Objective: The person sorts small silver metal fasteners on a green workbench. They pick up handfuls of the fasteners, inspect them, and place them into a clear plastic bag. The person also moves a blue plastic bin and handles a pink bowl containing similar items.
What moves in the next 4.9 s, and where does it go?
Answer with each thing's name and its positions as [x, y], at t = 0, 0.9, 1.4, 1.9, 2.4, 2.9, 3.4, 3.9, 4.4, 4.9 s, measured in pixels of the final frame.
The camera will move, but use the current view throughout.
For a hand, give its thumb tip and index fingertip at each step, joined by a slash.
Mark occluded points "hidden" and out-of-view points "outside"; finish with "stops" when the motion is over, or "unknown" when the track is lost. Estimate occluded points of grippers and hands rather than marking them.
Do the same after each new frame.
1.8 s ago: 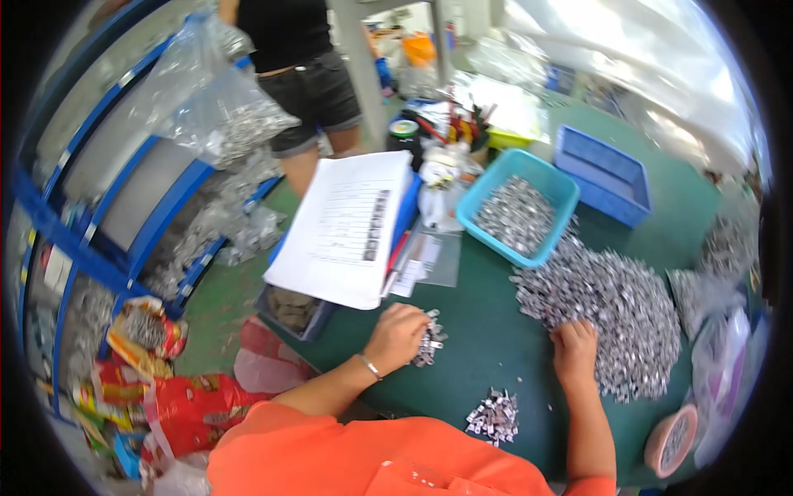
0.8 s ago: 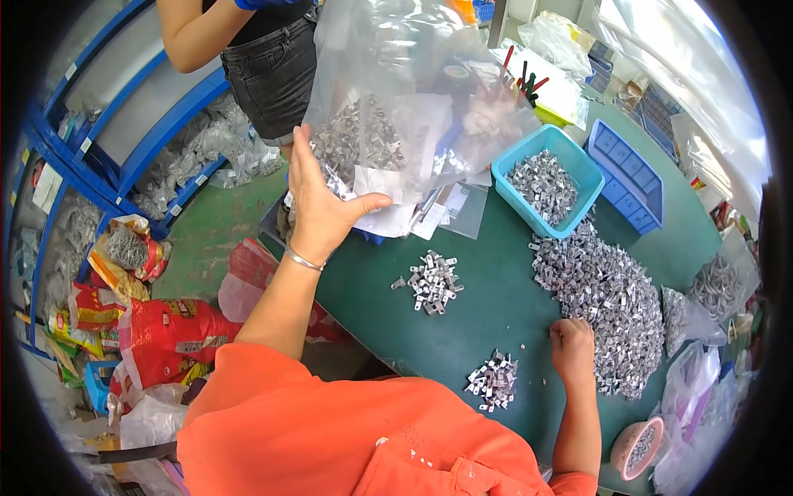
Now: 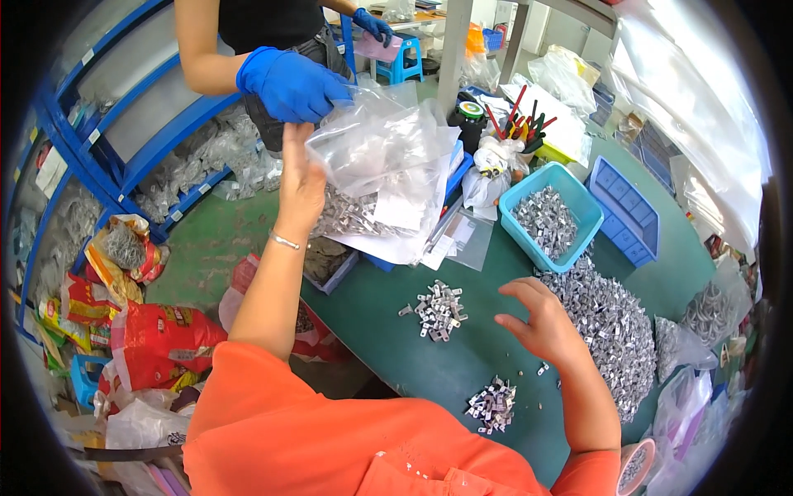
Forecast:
large clear plastic bag of fasteners: [372, 167] [370, 172] [370, 172] [370, 172] [370, 172] [370, 172] [373, 172] [367, 140] [375, 150] [354, 145]
small clear bag of fasteners with paper slip: hidden hidden hidden hidden hidden hidden hidden [293, 80] [232, 111] [291, 324]
left hand: [323, 162]/[293, 113] [306, 119]/[351, 122] [288, 124]/[330, 126] [196, 284]/[236, 206] [508, 359]/[519, 349] [353, 240]/[323, 221] [358, 119]/[364, 118] [263, 67]/[280, 55] [174, 66]/[188, 66] [251, 251]/[266, 281]
right hand: [501, 320]/[506, 291] [505, 341]/[506, 322] [538, 353]/[538, 339] [549, 365]/[547, 353] [553, 387]/[557, 380] [538, 369]/[546, 354] [388, 231]/[431, 166] [404, 136]/[390, 143] [430, 138]/[407, 148] [397, 112]/[391, 137]

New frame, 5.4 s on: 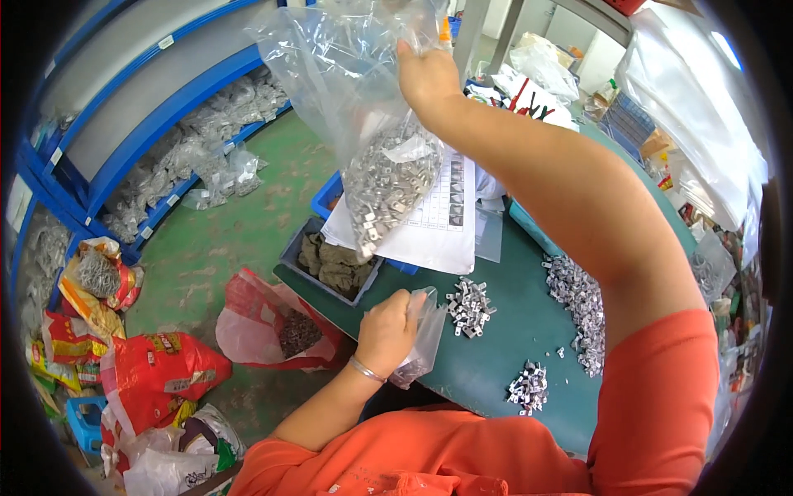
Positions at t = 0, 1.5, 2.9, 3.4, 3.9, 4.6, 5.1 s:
large clear plastic bag of fasteners: [372, 130] [696, 386] [667, 359] stops
small clear bag of fasteners with paper slip: [419, 341] [350, 303] [618, 389] [613, 387] [626, 392] stops
left hand: [422, 296]/[404, 313] [338, 233]/[342, 240] [647, 322]/[640, 343] [624, 321]/[620, 329] [528, 296]/[532, 294] unknown

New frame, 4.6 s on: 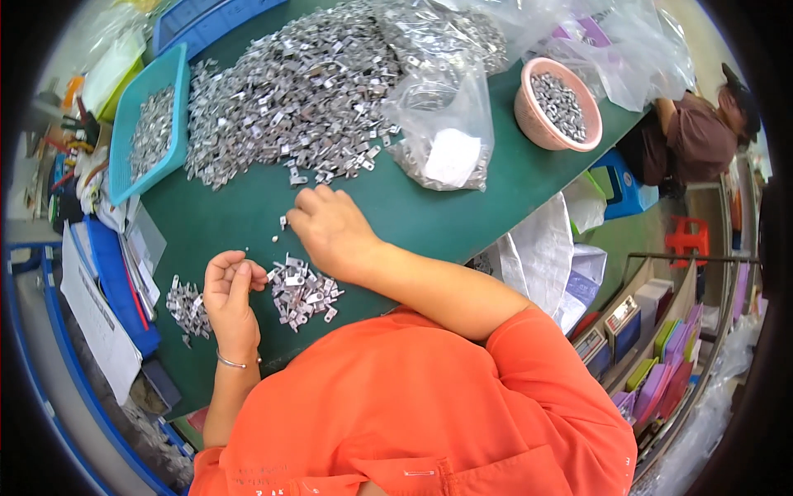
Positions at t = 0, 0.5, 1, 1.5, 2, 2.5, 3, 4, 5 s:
small clear bag of fasteners with paper slip: [442, 136] [442, 136] [458, 154] [456, 183] [459, 179] [459, 143] [441, 157] stops
single silver metal fastener: [284, 222] [284, 222] [284, 222] [284, 222] [284, 222] [284, 222] [284, 222] [294, 251] [292, 250]
right hand: [304, 231]/[296, 221] [500, 116]/[457, 93] [513, 211]/[508, 192] [512, 252]/[506, 230] [520, 244]/[510, 218] [538, 126]/[542, 115] [312, 215]/[307, 205] [320, 258]/[312, 255] [308, 253]/[317, 244]

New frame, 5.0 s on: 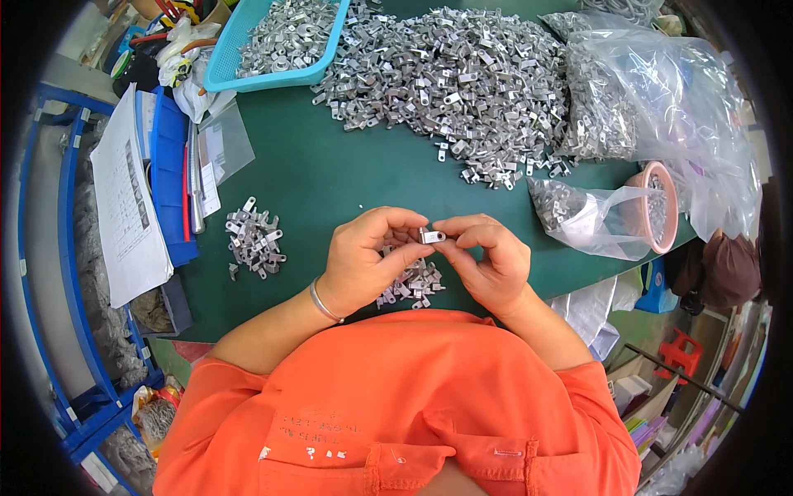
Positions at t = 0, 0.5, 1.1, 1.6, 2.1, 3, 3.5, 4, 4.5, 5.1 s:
small clear bag of fasteners with paper slip: [587, 218] [587, 218] [587, 218] [587, 218] [587, 218] [579, 226] [573, 208] [575, 208] [583, 215] [586, 217]
left hand: [421, 250]/[420, 220] [420, 253]/[421, 231] [422, 254]/[423, 243] [300, 94]/[300, 84] [422, 188]/[425, 179] [540, 213]/[554, 229] [544, 201]/[562, 217] [552, 189]/[574, 200] [484, 192]/[496, 203] [516, 191]/[553, 225]
right hand: [438, 243]/[461, 241] [439, 239]/[447, 229] [438, 252]/[438, 252] [441, 162]/[445, 156] [654, 212]/[648, 197] [577, 242]/[585, 227] [551, 212]/[565, 198] [555, 215]/[567, 188] [588, 221]/[584, 214] [569, 201]/[561, 179]

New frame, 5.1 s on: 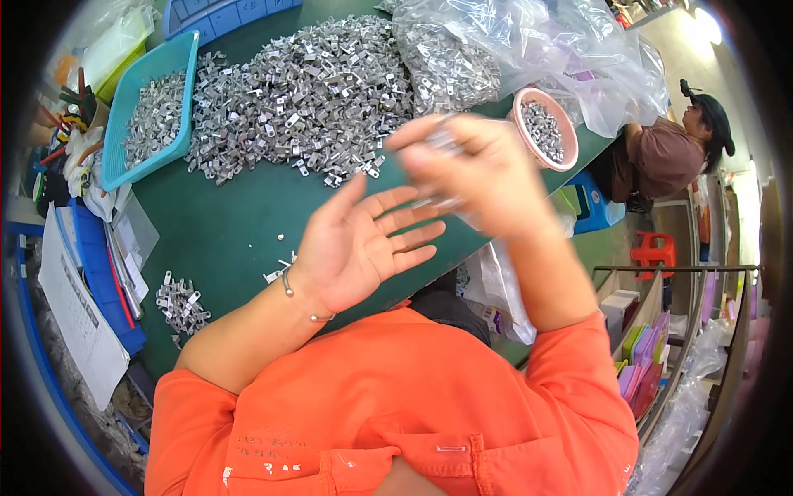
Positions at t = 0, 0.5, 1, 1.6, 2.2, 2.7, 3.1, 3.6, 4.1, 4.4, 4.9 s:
handful of silver metal fasteners: [444, 149] [348, 179] [280, 206] [257, 206] [266, 198] [261, 198] [259, 201] [267, 202] [273, 205] stops
left hand: [363, 177]/[415, 192] [252, 198]/[275, 163] [255, 180]/[275, 146] [231, 180]/[252, 141] [236, 175]/[254, 139] [231, 173]/[248, 138] [232, 174]/[248, 141] [240, 176]/[257, 142] [247, 178]/[267, 144] [249, 177]/[271, 146] [252, 180]/[274, 149]
right hand: [402, 164]/[391, 148] [262, 242]/[258, 228] [312, 256]/[307, 233] [297, 238]/[290, 220] [319, 203]/[314, 171] [320, 195]/[320, 186] [323, 204]/[330, 197] [321, 205]/[335, 205] [311, 217]/[304, 205] [317, 206]/[315, 194] [336, 184]/[328, 185]

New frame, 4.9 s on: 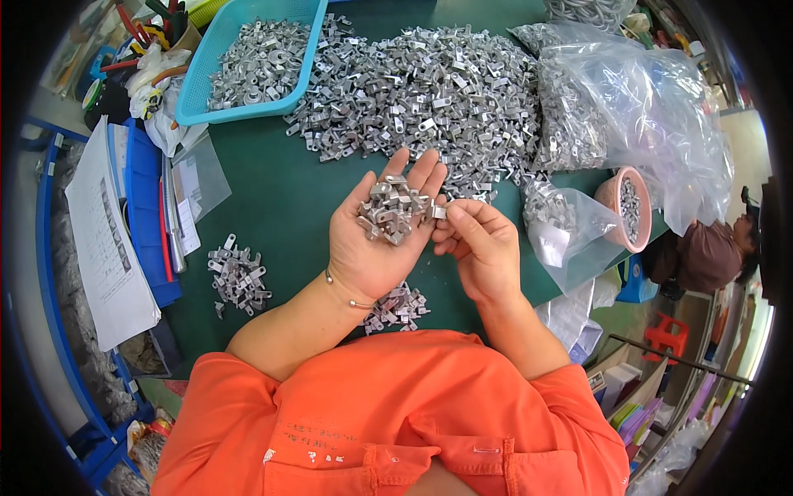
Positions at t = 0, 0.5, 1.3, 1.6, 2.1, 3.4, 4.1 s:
handful of silver metal fasteners: [393, 210] [399, 212] [410, 213] [408, 212] [409, 213] [413, 212] hidden
left hand: [370, 173]/[403, 149] [379, 175]/[405, 149] [350, 169]/[395, 136] [350, 169]/[393, 139] [343, 168]/[399, 147] [357, 177]/[395, 147] [384, 196]/[411, 171]
right hand: [457, 208]/[445, 204] [430, 229]/[435, 215] [470, 177]/[436, 143] [481, 176]/[437, 141] [476, 180]/[434, 148] [466, 179]/[427, 149] [400, 205]/[395, 163]

